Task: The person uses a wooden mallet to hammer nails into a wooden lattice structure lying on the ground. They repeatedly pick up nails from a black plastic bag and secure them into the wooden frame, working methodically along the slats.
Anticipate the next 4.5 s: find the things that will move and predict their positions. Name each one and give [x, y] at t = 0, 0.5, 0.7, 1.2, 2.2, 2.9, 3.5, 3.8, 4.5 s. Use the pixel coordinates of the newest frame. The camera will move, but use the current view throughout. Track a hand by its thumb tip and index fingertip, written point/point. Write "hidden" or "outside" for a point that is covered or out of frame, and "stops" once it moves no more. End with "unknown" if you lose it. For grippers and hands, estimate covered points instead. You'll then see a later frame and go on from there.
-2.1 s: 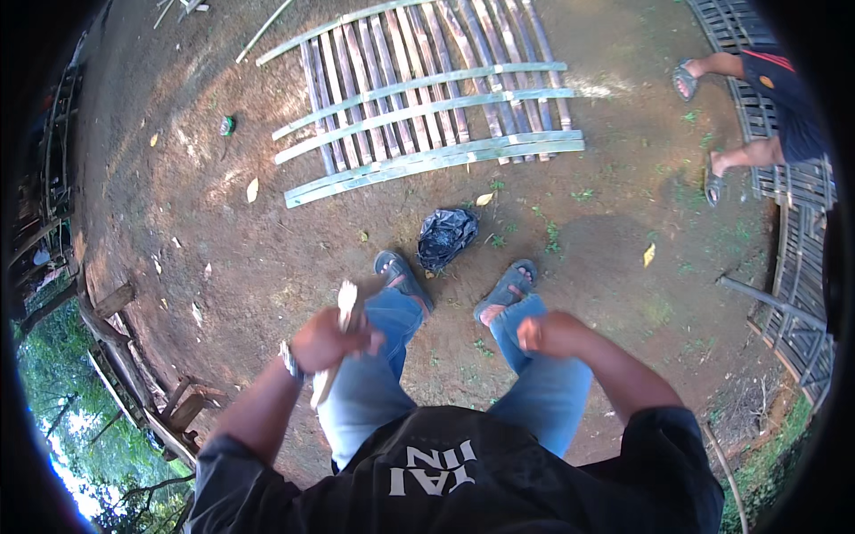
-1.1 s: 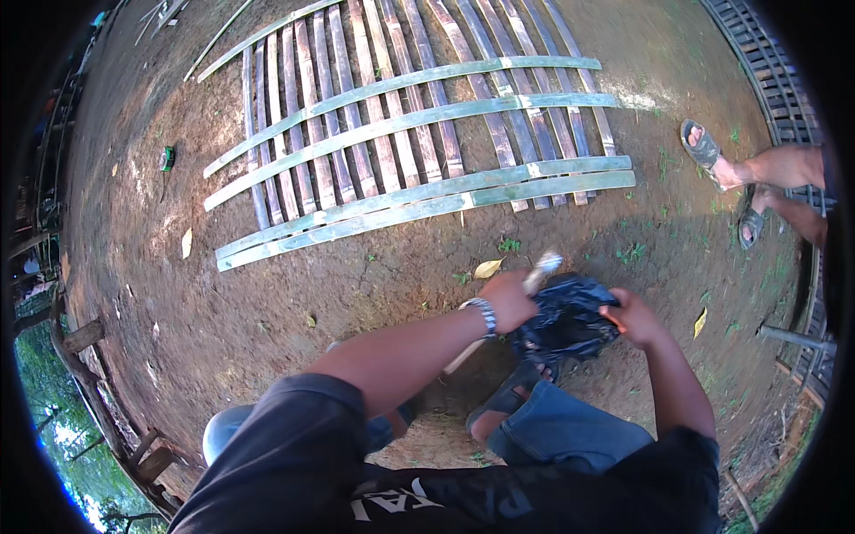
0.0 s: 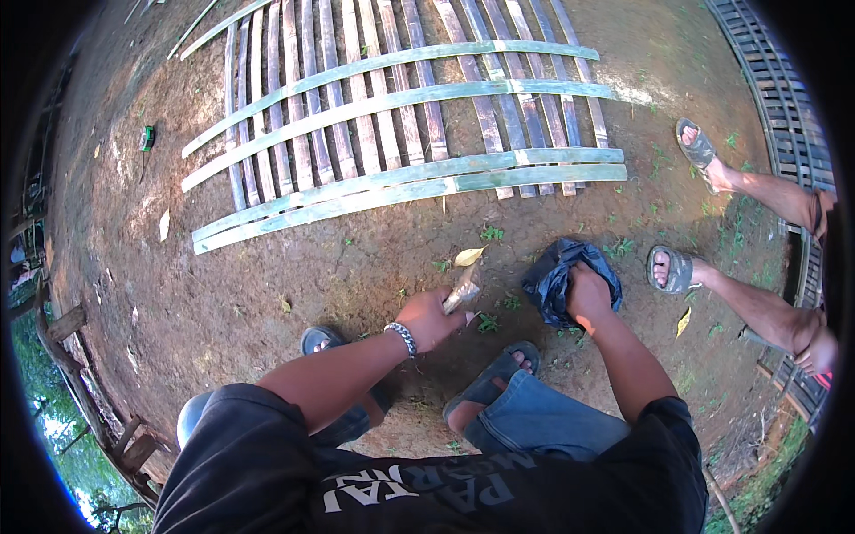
wooden-handled hatchet: [452, 300] [415, 271] [407, 233] [388, 195] stops
small metal nail: hidden [603, 264] [550, 223] hidden hidden hidden hidden hidden hidden
left hand: [468, 317]/[450, 313] [438, 275]/[423, 277] [423, 240]/[406, 241] [402, 207]/[403, 179] [399, 204]/[394, 178] stops
right hand: [570, 286]/[568, 277] [595, 269]/[596, 264] [543, 221]/[539, 216] [505, 203]/[522, 197] [471, 198]/[485, 195] stops

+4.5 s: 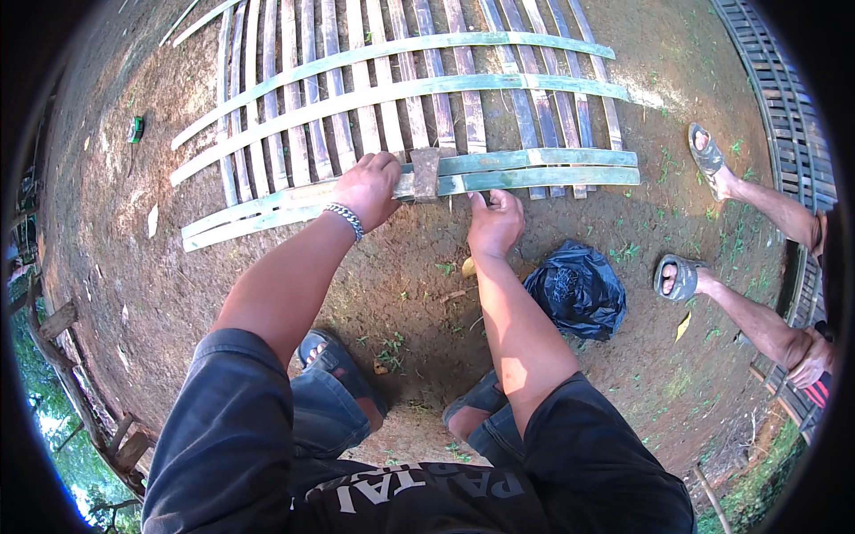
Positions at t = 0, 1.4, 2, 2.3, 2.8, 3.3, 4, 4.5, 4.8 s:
wooden-handled hatchet: [383, 183] [413, 229] [450, 305] [490, 302] [542, 269] [571, 151] [546, 125] stops
small metal nail: hidden hidden hidden hidden hidden [471, 290] [436, 262] [457, 185] [475, 191]
left hand: [395, 203]/[391, 173] [445, 236]/[430, 244] [468, 313]/[462, 308] [522, 297]/[522, 291] [495, 273]/[493, 273] [457, 306]/[462, 294] [438, 261]/[439, 252] [470, 188]/[466, 183] [475, 192]/[476, 185]
right hand: [472, 196]/[488, 194] [469, 252]/[468, 231] [471, 338]/[476, 293] [469, 386]/[466, 346] [500, 330]/[515, 309] [538, 180]/[544, 179] [517, 140]/[521, 142] stops

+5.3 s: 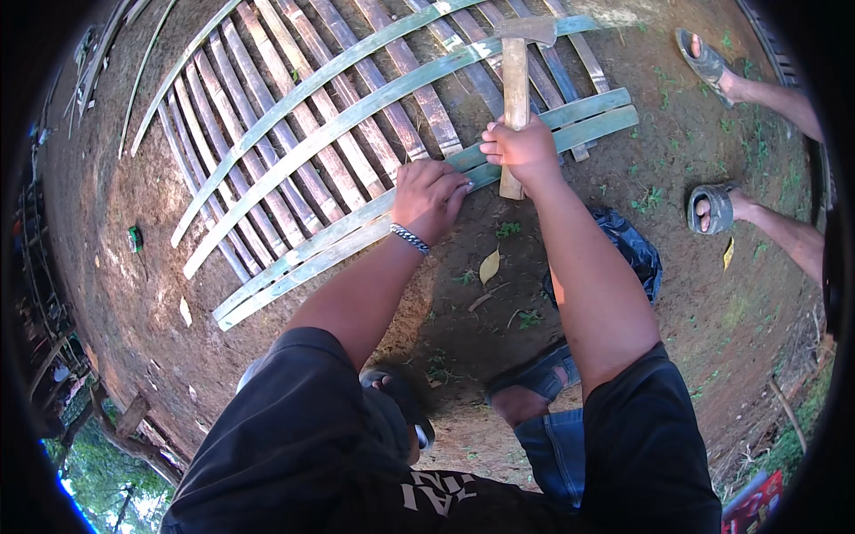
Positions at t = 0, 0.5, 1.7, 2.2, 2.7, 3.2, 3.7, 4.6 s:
wooden-handled hatchet: [516, 93] [514, 94] [509, 233] [507, 233] [501, 233] [527, 186] [517, 118] [516, 111]
left hand: [464, 189]/[464, 182] [466, 190]/[465, 185] [466, 191]/[464, 186] [466, 192]/[463, 187] [464, 190]/[462, 186] [463, 190]/[459, 187] [451, 205]/[450, 135] [461, 207]/[458, 129]
right hand: [490, 125]/[497, 122] [491, 129]/[497, 125] [512, 286]/[523, 252] [514, 284]/[525, 251] [512, 283]/[523, 250] [510, 237]/[530, 207] [498, 150]/[520, 127] [499, 151]/[519, 124]

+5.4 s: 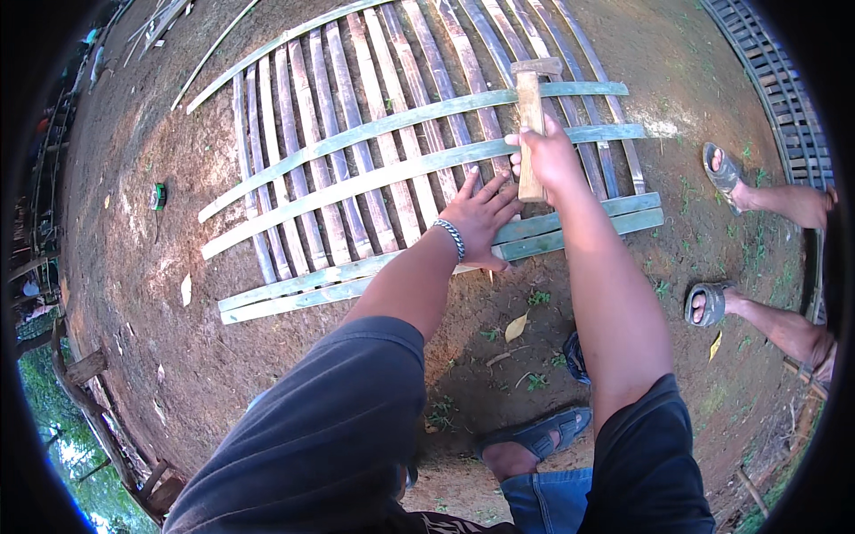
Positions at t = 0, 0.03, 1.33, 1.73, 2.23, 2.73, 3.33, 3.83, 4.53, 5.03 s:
wooden-handled hatchet: [530, 117] [528, 116] [576, 263] [535, 299] [567, 282] [547, 299] [557, 297] [536, 299] [575, 292] [567, 308]
right hand: [521, 131]/[522, 116] [516, 129]/[516, 115] [551, 308]/[573, 280] [531, 340]/[550, 312] [545, 330]/[569, 302] [540, 338]/[555, 313] [533, 329]/[536, 322] [524, 335]/[527, 324] [548, 331]/[565, 306] [544, 336]/[558, 309]

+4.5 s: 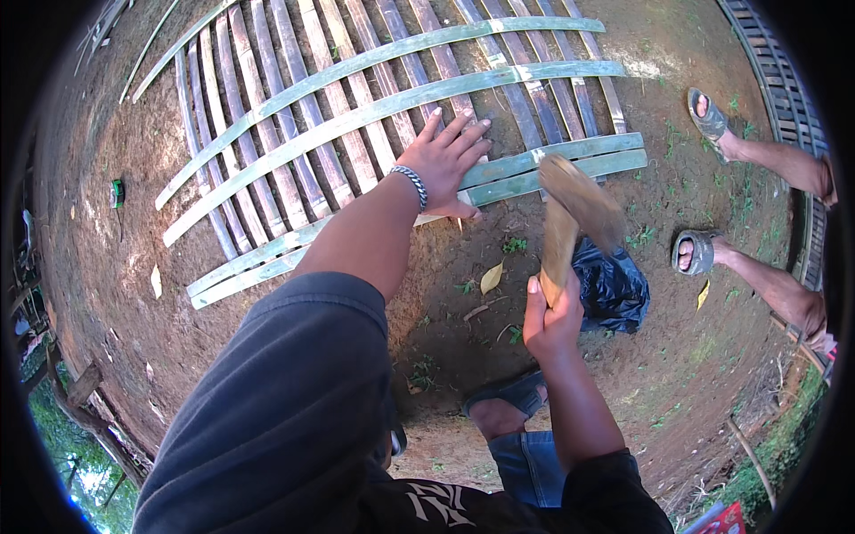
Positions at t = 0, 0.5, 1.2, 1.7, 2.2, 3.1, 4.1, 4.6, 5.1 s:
wooden-handled hatchet: [560, 240] [551, 258] [570, 290] [516, 246] [545, 246] [512, 303] stops
gray-brown bamboo slat: [490, 45] [490, 45] [490, 45] [490, 45] [490, 45] [490, 45] [477, 47] [459, 47] [460, 48]
right hand: [531, 284]/[549, 255] [528, 288]/[542, 259] [529, 286]/[539, 265] [519, 289]/[528, 268] [533, 288]/[545, 271] [490, 298]/[507, 295] [504, 197]/[525, 190] stops

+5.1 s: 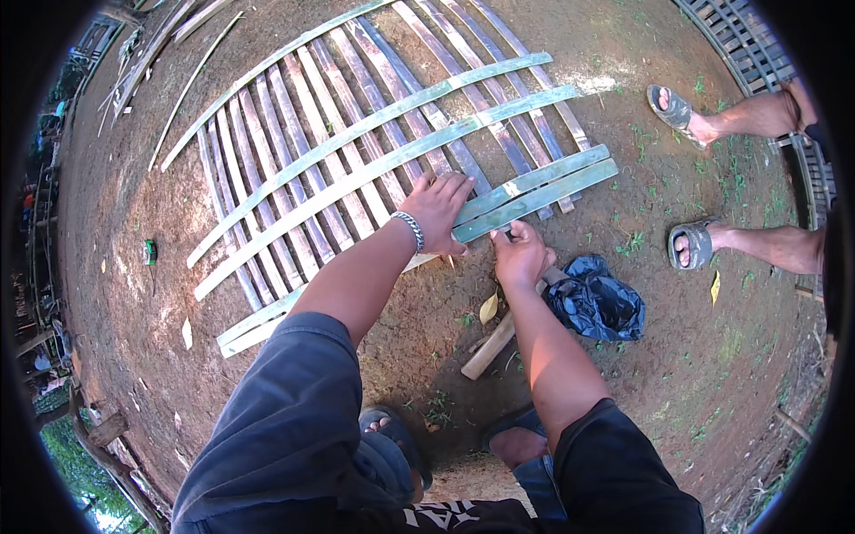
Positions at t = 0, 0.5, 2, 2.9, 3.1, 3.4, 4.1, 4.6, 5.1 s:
left hand: [461, 249]/[467, 181] [464, 251]/[478, 179] [474, 252]/[481, 175] [481, 215]/[478, 173] [480, 216]/[477, 175] [479, 219]/[477, 177] [477, 222]/[465, 176] [471, 219]/[459, 172] [486, 224]/[465, 168]
right hand: [492, 235]/[510, 227] [488, 238]/[505, 229] [490, 240]/[503, 231] [488, 241]/[502, 235] [488, 243]/[502, 236] [505, 237]/[516, 228] [495, 176]/[500, 153] [470, 279]/[476, 248] [597, 321]/[597, 318]

